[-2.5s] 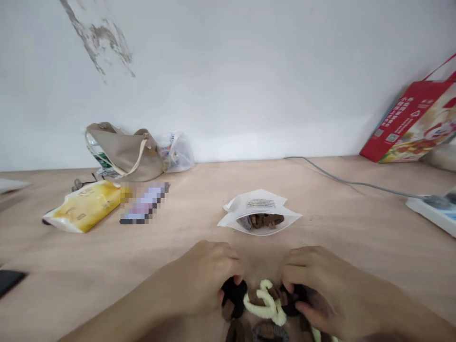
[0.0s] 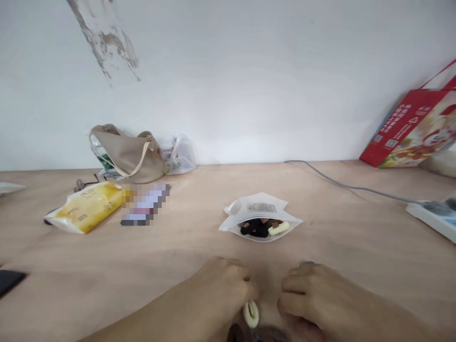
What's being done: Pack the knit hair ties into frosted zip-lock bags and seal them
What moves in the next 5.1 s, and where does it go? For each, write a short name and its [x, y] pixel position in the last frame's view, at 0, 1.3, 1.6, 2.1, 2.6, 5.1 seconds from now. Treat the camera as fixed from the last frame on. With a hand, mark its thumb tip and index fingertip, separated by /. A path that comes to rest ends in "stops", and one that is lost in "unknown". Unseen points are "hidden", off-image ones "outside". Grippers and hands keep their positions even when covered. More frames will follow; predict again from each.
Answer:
frosted zip-lock bag: [261, 217] [261, 217] [261, 217] [261, 217] [261, 214] [271, 251]
cream knit hair tie: [251, 313] [250, 222] [250, 222] [250, 222] hidden hidden
gray knit hair tie: hidden [313, 279] [313, 284] [278, 231] hidden hidden
dark brown knit hair tie: [236, 334] [236, 334] [243, 297] [251, 251] hidden hidden
gray knit hair tie: [271, 335] [271, 335] [271, 335] [271, 335] [271, 335] [277, 273]
cream knit hair tie: [326, 326] [326, 326] [326, 326] [326, 326] [326, 326] [287, 262]
left hand: [248, 306]/[247, 309] [256, 274]/[250, 272] outside [242, 252]/[256, 249] [252, 240]/[258, 231] [272, 302]/[271, 297]
right hand: [290, 332]/[295, 332] [312, 269]/[310, 274] [314, 283]/[308, 292] [294, 251]/[290, 260] [283, 245]/[271, 240] [324, 310]/[294, 298]

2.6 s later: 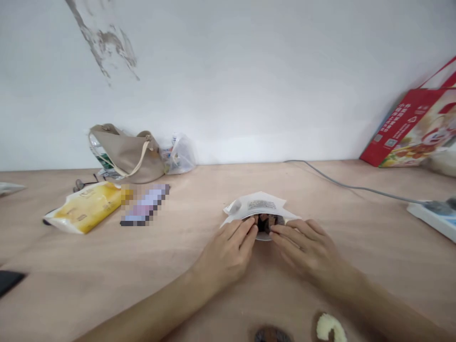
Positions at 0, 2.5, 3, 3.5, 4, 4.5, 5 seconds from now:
frosted zip-lock bag: [261, 214] [271, 251] [269, 248] [272, 248] [270, 240] [269, 234] [287, 232]
gray knit hair tie: [273, 335] [277, 273] [279, 271] [279, 271] [279, 271] hidden hidden
cream knit hair tie: [330, 328] [287, 262] [280, 258] [280, 258] [280, 258] hidden hidden
left hand: [252, 240]/[258, 231] [272, 303]/[271, 297] unknown
right hand: [283, 245]/[271, 240] [325, 311]/[295, 298] unknown

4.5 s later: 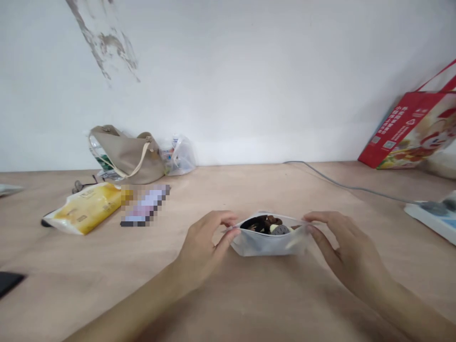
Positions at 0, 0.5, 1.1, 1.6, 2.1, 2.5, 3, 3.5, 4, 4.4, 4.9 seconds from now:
frosted zip-lock bag: [269, 236] [287, 233] [266, 242] [260, 275] [256, 264] [259, 260] [258, 259] [254, 257] [256, 250] [265, 251] [262, 253]
left hand: [233, 228]/[238, 221] [230, 238]/[226, 215] [231, 236]/[228, 236] [277, 287]/[261, 229] [274, 283]/[268, 231] [270, 279]/[259, 232] [259, 293]/[244, 231] [303, 304]/[308, 300] [304, 295]/[299, 293] [229, 276]/[235, 287] [233, 244]/[226, 262]
right hand: [313, 229]/[306, 223] [249, 237]/[239, 241] [327, 249]/[313, 243] [266, 265]/[261, 230] [266, 280]/[257, 239] [263, 287]/[268, 232] [270, 291]/[273, 236] [309, 271]/[299, 258] [310, 262]/[313, 259] [317, 254]/[324, 256] [295, 240]/[305, 260]

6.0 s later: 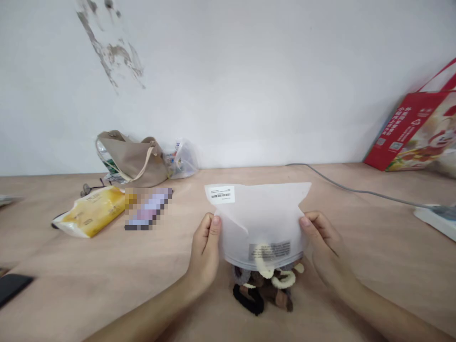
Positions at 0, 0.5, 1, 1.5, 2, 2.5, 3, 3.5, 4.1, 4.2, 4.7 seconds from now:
frosted zip-lock bag: [260, 223] [258, 204] [259, 203] [259, 206] [256, 219] [259, 214] stops
gray knit hair tie: hidden [329, 283] [329, 283] [329, 283] [329, 283] [329, 283] [329, 283] [329, 283] [318, 262] [300, 248] [256, 214]
gray knit hair tie: hidden [207, 275] [207, 275] [207, 275] [207, 275] [207, 275] [207, 275] [207, 275] [209, 264] stops
left hand: [221, 216]/[223, 233] [229, 198]/[229, 206] [231, 199]/[228, 189] [214, 198]/[228, 192] [228, 197]/[241, 209] [232, 197]/[247, 211] [237, 202]/[247, 206] [218, 213]/[223, 221] [217, 261]/[221, 263] [217, 262]/[221, 265] [224, 260]/[226, 261]
right hand: [302, 218]/[301, 231] [288, 201]/[290, 214] [285, 205]/[287, 198] [289, 202]/[285, 196] [277, 222]/[270, 212] [280, 219]/[269, 218] [278, 226]/[275, 229] [310, 232]/[304, 222] [338, 287]/[318, 274] unknown

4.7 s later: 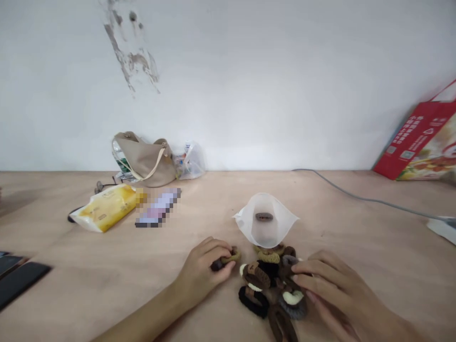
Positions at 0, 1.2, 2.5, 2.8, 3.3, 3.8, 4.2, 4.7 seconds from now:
tan knit hair tie: [229, 256] [267, 216] hidden hidden hidden hidden hidden hidden
gray knit hair tie: [217, 265] [218, 261] [261, 222] hidden hidden hidden hidden hidden
brown knit hair tie: [256, 276] [256, 276] [267, 277] [272, 238] [263, 221] hidden hidden hidden
cream knit hair tie: [249, 280] [249, 280] [249, 280] [249, 280] [257, 283] [261, 218] [263, 234] [263, 234]
left hand: [232, 260]/[234, 261] [217, 279]/[223, 282] [254, 289]/[263, 289] [261, 252]/[272, 248] [247, 282]/[264, 288] [266, 234]/[272, 236] [271, 284]/[270, 286] [254, 250]/[257, 252]
right hand: [317, 295]/[294, 286] [306, 273]/[293, 272] [294, 275]/[282, 281] [283, 273]/[270, 270] [287, 276]/[278, 285] [299, 278]/[295, 287] [307, 288]/[294, 293] [300, 271]/[280, 271]

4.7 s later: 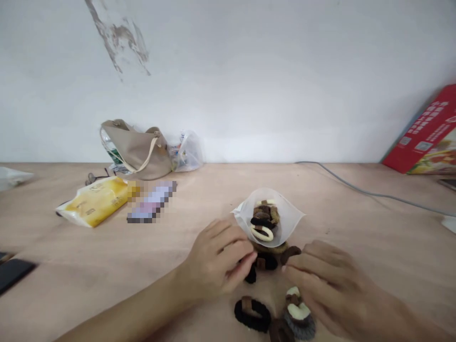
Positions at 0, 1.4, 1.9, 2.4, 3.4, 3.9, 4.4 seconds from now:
black knit hair tie: [252, 314] [265, 329] [263, 218] [262, 217] hidden hidden hidden
cream knit hair tie: [297, 304] hidden [279, 213] [279, 216] [279, 216] hidden hidden
gray knit hair tie: [300, 324] [300, 324] [300, 324] [280, 305] [256, 204] hidden hidden
cream knit hair tie: hidden [310, 270] [310, 270] [310, 270] [293, 229] [282, 222] [282, 222]
dark brown knit hair tie: [290, 256] [290, 256] [290, 256] [290, 256] [292, 264] [262, 208] [257, 212]
left hand: [252, 253]/[255, 257] [246, 341]/[250, 330] [256, 245]/[265, 238] unknown

